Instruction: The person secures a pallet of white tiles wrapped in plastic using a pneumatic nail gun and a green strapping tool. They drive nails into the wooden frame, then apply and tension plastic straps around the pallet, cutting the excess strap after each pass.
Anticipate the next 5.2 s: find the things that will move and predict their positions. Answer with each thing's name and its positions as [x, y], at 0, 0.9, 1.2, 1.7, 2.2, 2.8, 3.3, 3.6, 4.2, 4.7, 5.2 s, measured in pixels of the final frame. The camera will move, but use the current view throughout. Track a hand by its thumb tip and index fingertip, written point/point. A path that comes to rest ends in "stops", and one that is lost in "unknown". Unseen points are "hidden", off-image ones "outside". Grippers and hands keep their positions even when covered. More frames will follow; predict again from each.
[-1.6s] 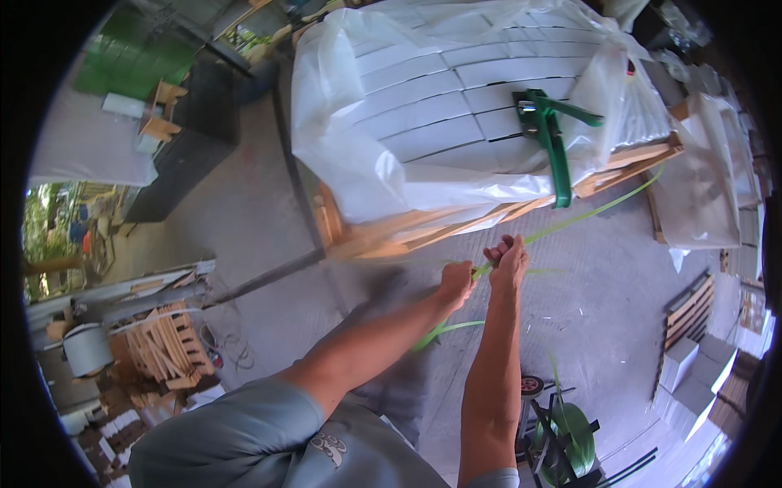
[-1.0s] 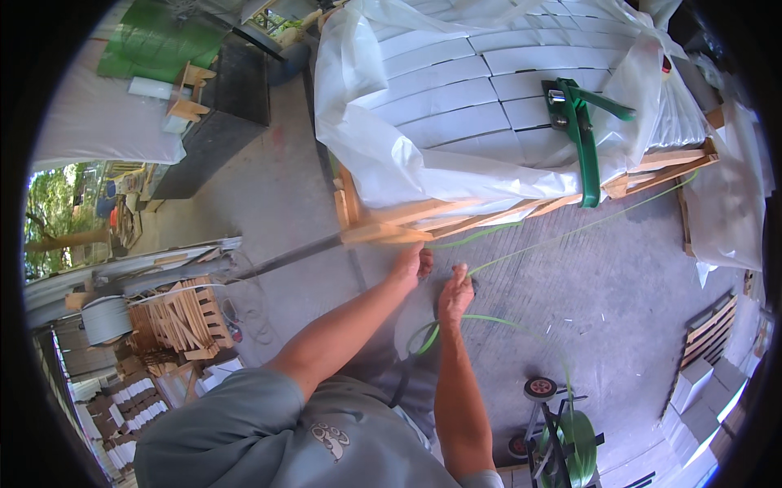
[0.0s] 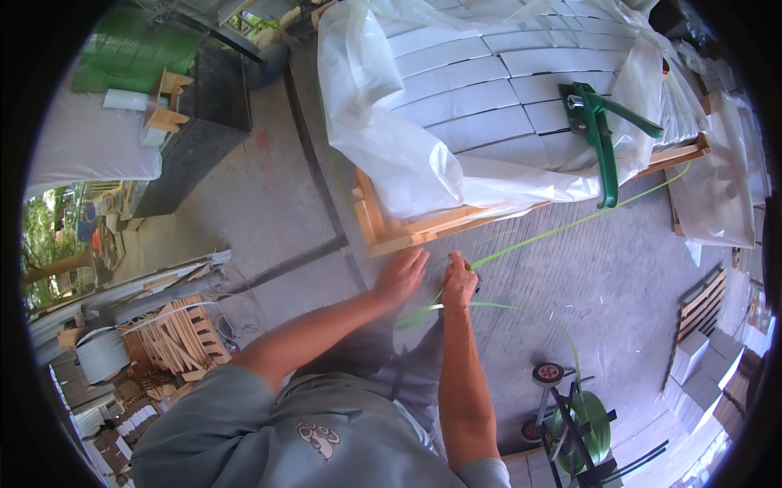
green strapping tensioner tool: [595, 128] [595, 128] [595, 128] [593, 128] [591, 128] [521, 107] [520, 104] [544, 84] [486, 316] [457, 288] [457, 288]
green plastic strap: [481, 261] [447, 262] [456, 254] [461, 249] [463, 252] [469, 251] [474, 252] [470, 254] [456, 265] [445, 260] [443, 252]
left hand: [425, 267]/[422, 266] [431, 276]/[420, 270] [434, 270]/[422, 266] [436, 267]/[425, 267] [442, 269]/[429, 270] [446, 267]/[434, 269] [448, 268]/[439, 272] [446, 269]/[436, 272] [436, 269]/[421, 267] [426, 262]/[412, 264] [431, 266]/[412, 265]
right hand: [456, 253]/[450, 258] [389, 286]/[391, 283] [433, 287]/[435, 286] [624, 127]/[626, 139] [611, 152]/[619, 162] [532, 126]/[547, 124] [536, 138]/[553, 136] [564, 133]/[575, 136] [460, 334]/[452, 341] [435, 315]/[428, 321] [438, 315]/[433, 321]

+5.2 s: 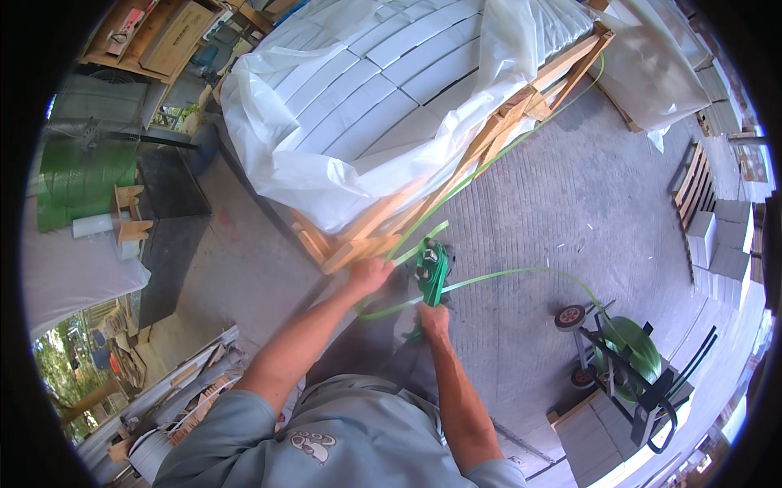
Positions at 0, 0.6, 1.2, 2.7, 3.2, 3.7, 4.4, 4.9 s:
green strapping tensioner tool: [431, 273] [416, 266] [411, 273] [426, 283] [419, 279] [420, 276] [431, 270] [417, 270]
green plastic strap: [401, 246] [403, 245] [405, 249] [410, 259] [409, 262] [412, 261] [386, 286] [420, 296]
left hand: [394, 263]/[379, 270] [395, 265]/[382, 275] [394, 270]/[381, 278] [393, 285]/[381, 287] [393, 282]/[381, 285] [394, 283]/[382, 286] [409, 307]/[403, 305] [396, 328]/[392, 329]
right hand: [420, 304]/[420, 312] [402, 288]/[401, 298] [414, 283]/[404, 293] [447, 293]/[439, 298] [430, 277]/[430, 287] [426, 273]/[426, 286] [434, 272]/[440, 280] [413, 272]/[423, 280]

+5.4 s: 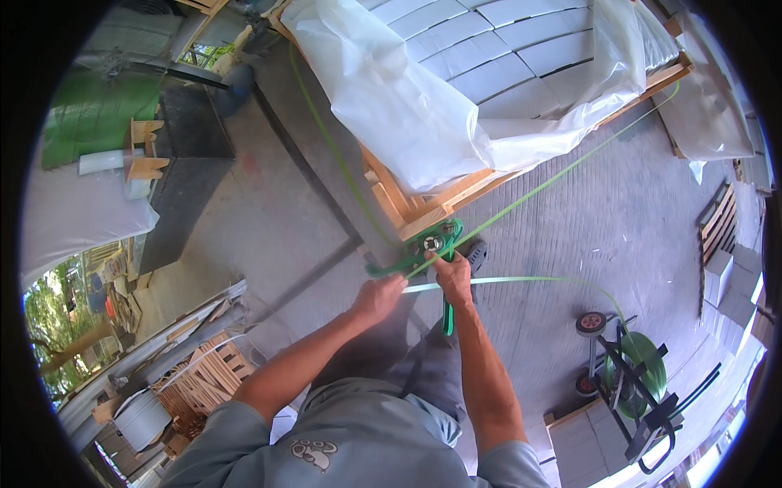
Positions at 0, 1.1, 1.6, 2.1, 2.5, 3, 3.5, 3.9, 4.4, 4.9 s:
green strapping tensioner tool: [431, 248] [435, 248] [451, 234] [446, 232] stops
green plastic strap: [419, 268] [415, 264] [420, 267] [419, 296] [437, 275] [486, 248] [469, 254] [427, 263] [463, 260] [468, 250]
left hand: [404, 285]/[397, 286] [415, 281]/[411, 283] [410, 289]/[406, 289] [406, 287]/[401, 288] [425, 272]/[417, 267] [419, 267]/[415, 254] [420, 263]/[415, 262] [418, 263]/[410, 256] [424, 260]/[415, 256] [428, 259]/[417, 257]
right hand: [432, 253]/[436, 256] [430, 255]/[437, 259] [456, 243]/[457, 251] [448, 237]/[450, 242] [447, 238]/[447, 238] [442, 237]/[444, 238] [438, 235]/[445, 241] [447, 244]/[448, 238] [450, 262]/[452, 261] [448, 273]/[450, 276]

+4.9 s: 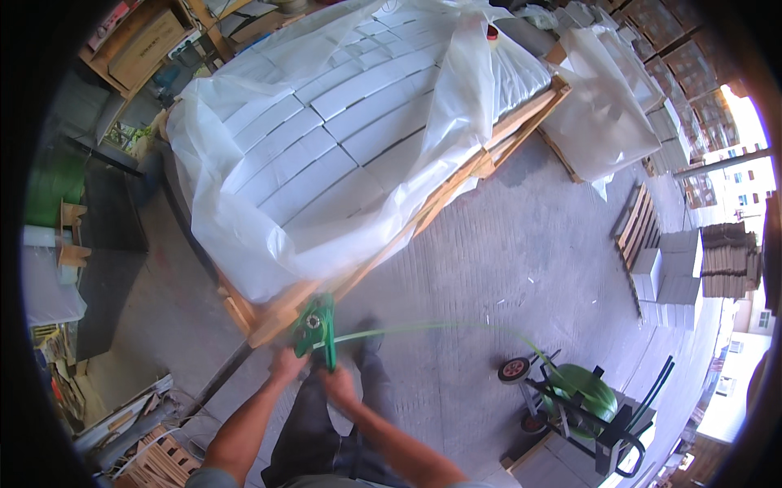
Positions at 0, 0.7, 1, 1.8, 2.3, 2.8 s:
green plastic strap: [353, 335] [336, 342] [370, 376] stops
left hand: [310, 351]/[301, 350] [306, 360]/[298, 350] [365, 398]/[363, 399] [228, 419]/[229, 420] [209, 400]/[213, 403] [157, 331]/[162, 333]
right hand: [328, 363]/[332, 365] [360, 366]/[368, 363] [381, 356]/[384, 346] [264, 327]/[259, 314] [274, 337]/[279, 311] [224, 299]/[244, 295]

